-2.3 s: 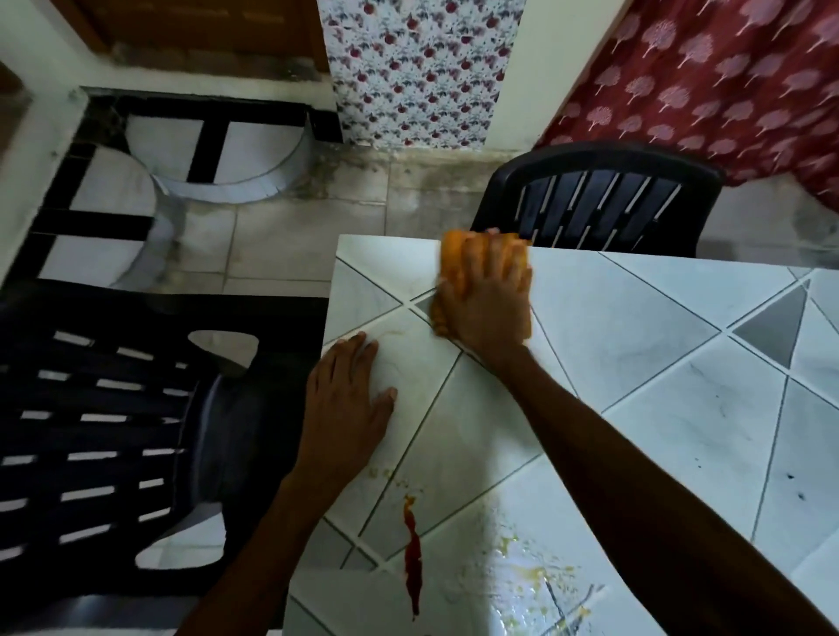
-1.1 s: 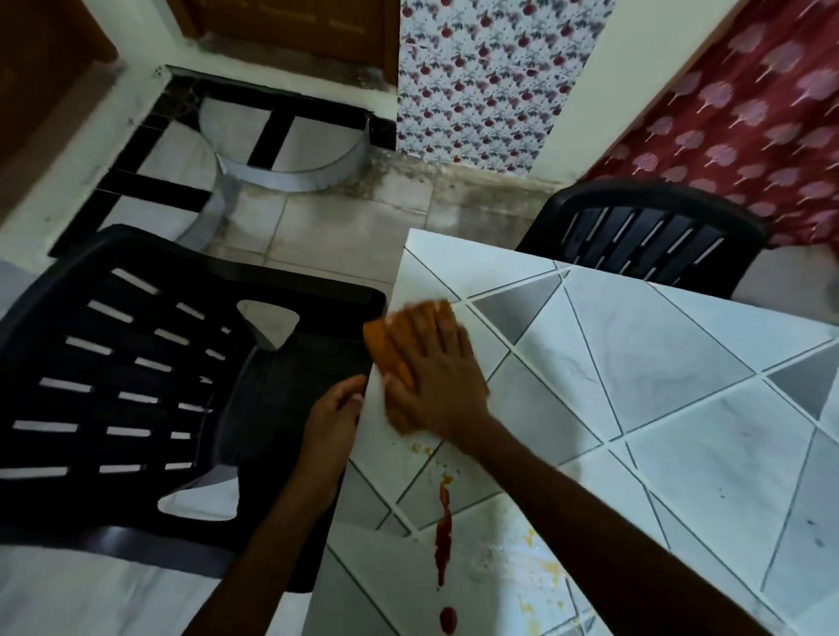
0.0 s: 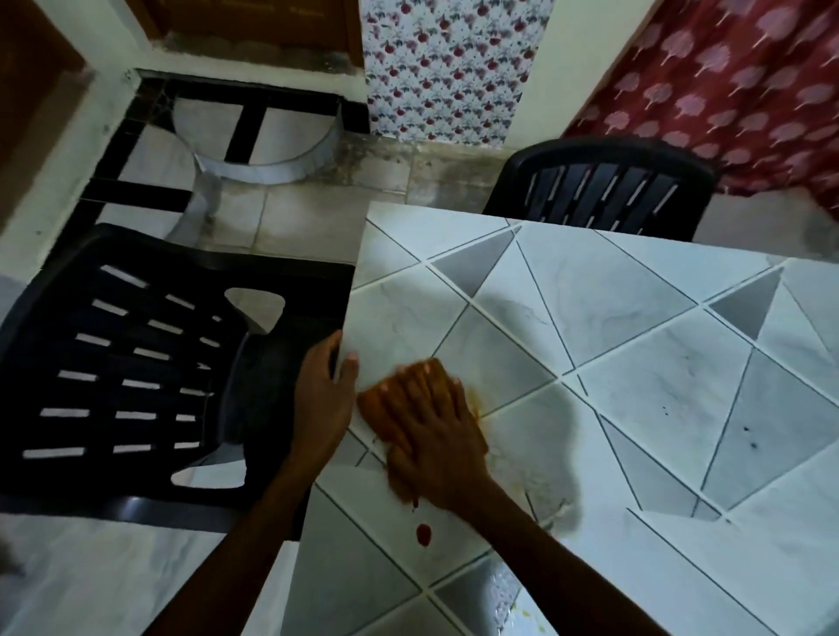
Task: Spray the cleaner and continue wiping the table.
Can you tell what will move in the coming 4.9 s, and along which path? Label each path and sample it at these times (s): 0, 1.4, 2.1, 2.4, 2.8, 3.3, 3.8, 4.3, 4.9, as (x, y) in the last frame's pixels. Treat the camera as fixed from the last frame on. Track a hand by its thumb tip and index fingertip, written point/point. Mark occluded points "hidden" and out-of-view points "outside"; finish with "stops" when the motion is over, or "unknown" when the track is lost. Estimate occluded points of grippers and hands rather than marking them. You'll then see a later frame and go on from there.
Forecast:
orange rag: (413, 417) (604, 387) (526, 433) (595, 495) (476, 522) (390, 357) (449, 406) (514, 504) (563, 563)
left hand: (351, 351)/(339, 333) (464, 411)/(468, 359) (458, 404)/(460, 360) (425, 425)/(425, 389) (376, 473)/(381, 435) (336, 514)/(337, 466) (319, 506)/(315, 461) (398, 536)/(393, 474) (397, 541)/(397, 467)
right hand: (394, 437)/(389, 386) (581, 394)/(607, 353) (496, 438)/(518, 388) (571, 501)/(590, 449) (462, 551)/(462, 488) (358, 359)/(379, 312) (417, 400)/(449, 360) (488, 496)/(529, 454) (531, 559)/(567, 509)

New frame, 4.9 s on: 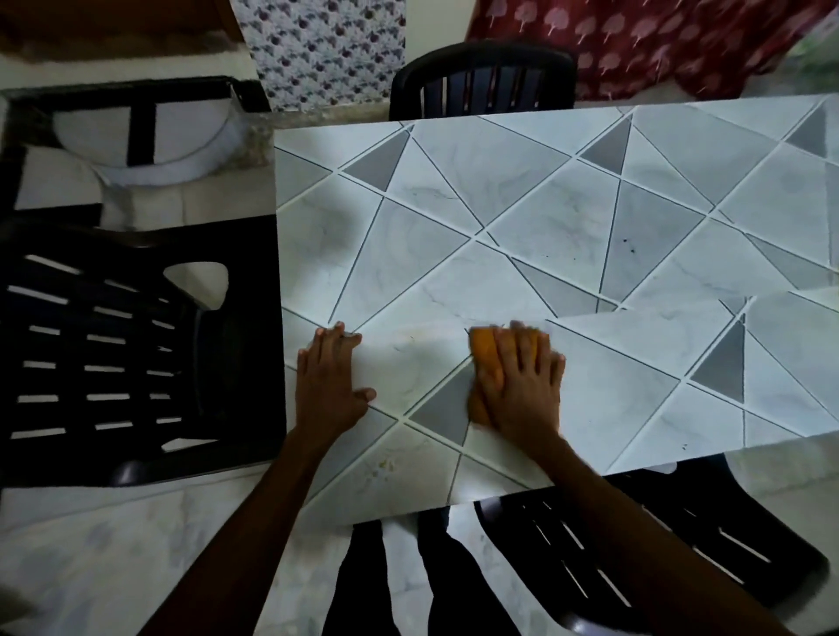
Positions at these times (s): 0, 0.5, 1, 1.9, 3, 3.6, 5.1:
orange rag: (506, 370) (506, 411) (549, 442) (573, 433) (578, 365) (509, 434) (453, 431)
left hand: (372, 397)/(356, 338) (366, 400)/(360, 342) (465, 414)/(451, 367) (456, 429)/(450, 372) (457, 423)/(448, 363) (436, 423)/(447, 367) (313, 422)/(311, 394)
right hand: (481, 375)/(501, 331) (493, 434)/(490, 381) (536, 462)/(537, 410) (543, 447)/(551, 398) (552, 360)/(571, 322) (483, 448)/(488, 403) (434, 450)/(421, 409)

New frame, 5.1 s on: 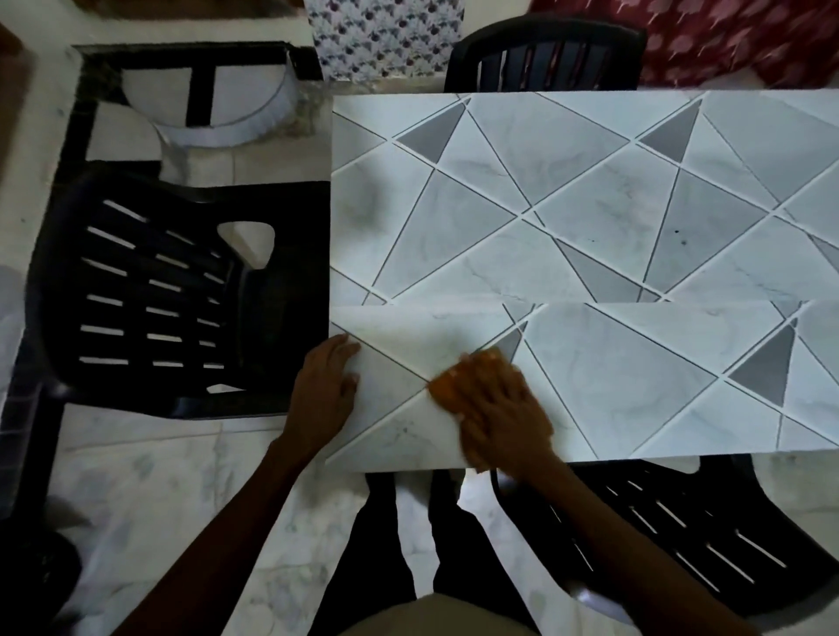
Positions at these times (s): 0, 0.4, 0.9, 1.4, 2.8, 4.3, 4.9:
orange rag: (482, 400) (364, 371) (370, 384) (531, 422) (721, 363) (512, 402) (479, 452)
left hand: (352, 377)/(352, 350) (312, 382)/(317, 362) (289, 384)/(296, 375) (365, 393)/(360, 370) (541, 339)/(525, 293) (392, 373)/(392, 340) (340, 423)/(351, 400)
right hand: (463, 416)/(454, 376) (335, 385)/(336, 341) (345, 389)/(345, 348) (517, 426)/(527, 390) (707, 350)/(740, 335) (497, 414)/(487, 375) (465, 463)/(450, 428)

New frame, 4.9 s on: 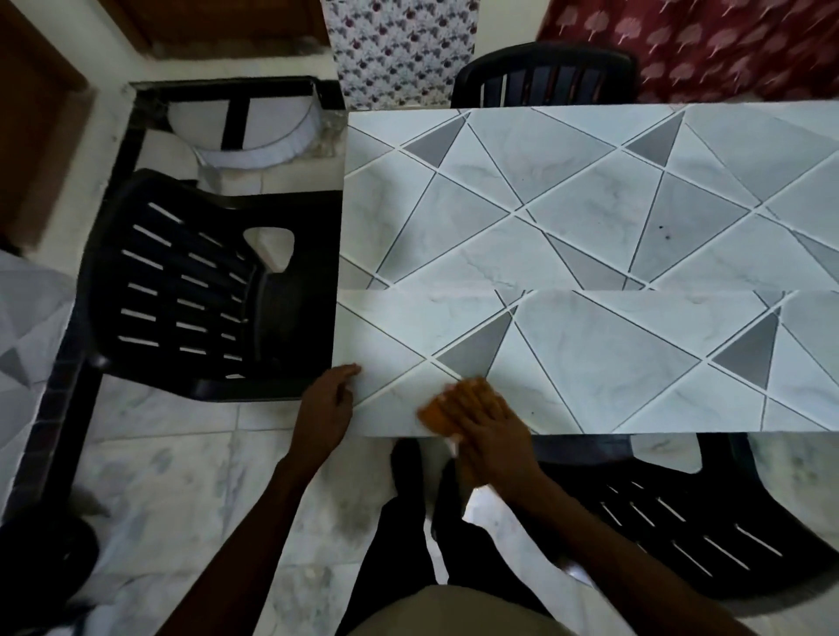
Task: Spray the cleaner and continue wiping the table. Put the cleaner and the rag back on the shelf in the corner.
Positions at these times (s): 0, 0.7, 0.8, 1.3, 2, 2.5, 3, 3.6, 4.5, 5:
orange rag: (469, 420) (379, 417) (384, 395) (370, 424) (589, 410) (675, 523) outside outside outside outside
left hand: (343, 389)/(353, 370) (301, 381)/(305, 379) (302, 373)/(306, 371) (314, 366)/(315, 355) (454, 413)/(456, 364) (552, 447)/(533, 423) outside outside outside outside
right hand: (456, 429)/(443, 398) (353, 429)/(343, 396) (360, 393)/(356, 362) (352, 443)/(334, 410) (577, 407)/(581, 380) (681, 485)/(658, 466) outside outside outside outside

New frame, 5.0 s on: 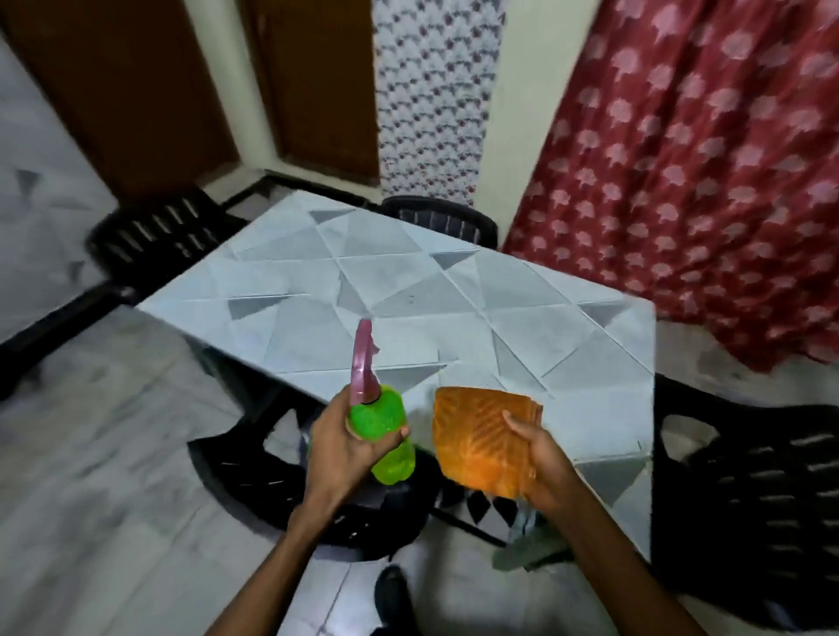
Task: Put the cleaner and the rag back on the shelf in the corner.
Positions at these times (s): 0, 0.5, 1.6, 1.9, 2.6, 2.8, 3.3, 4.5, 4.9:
orange rag: (485, 439) (163, 422) outside outside outside outside outside outside outside
green spray bottle with pink nozzle: (379, 422) (21, 464) outside outside outside outside outside outside outside
left hand: (406, 434)/(379, 396) (38, 462)/outside outside outside outside outside outside outside outside
right hand: (500, 414)/(484, 416) (154, 398)/(155, 405) outside outside outside outside outside outside outside

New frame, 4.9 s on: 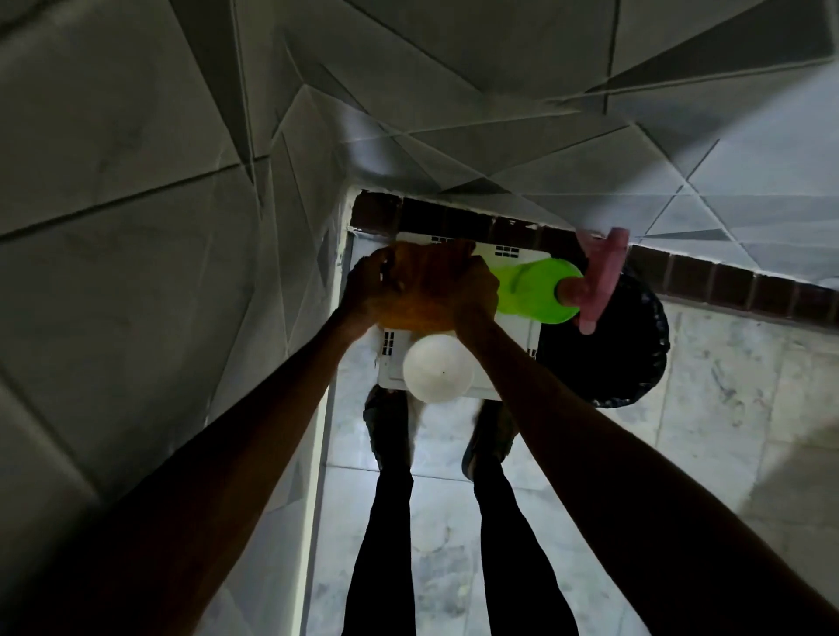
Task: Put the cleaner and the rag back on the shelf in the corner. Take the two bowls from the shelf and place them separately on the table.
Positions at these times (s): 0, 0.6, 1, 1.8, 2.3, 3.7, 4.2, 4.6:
orange rag: (425, 286) (434, 274) (440, 276) (440, 276) hidden hidden hidden hidden
left hand: (405, 282)/(394, 253) (393, 278)/(380, 263) (429, 366)/(417, 347) unknown
right hand: (434, 261)/(457, 266) (454, 293)/(475, 276) (464, 374)/(473, 362) outside unknown

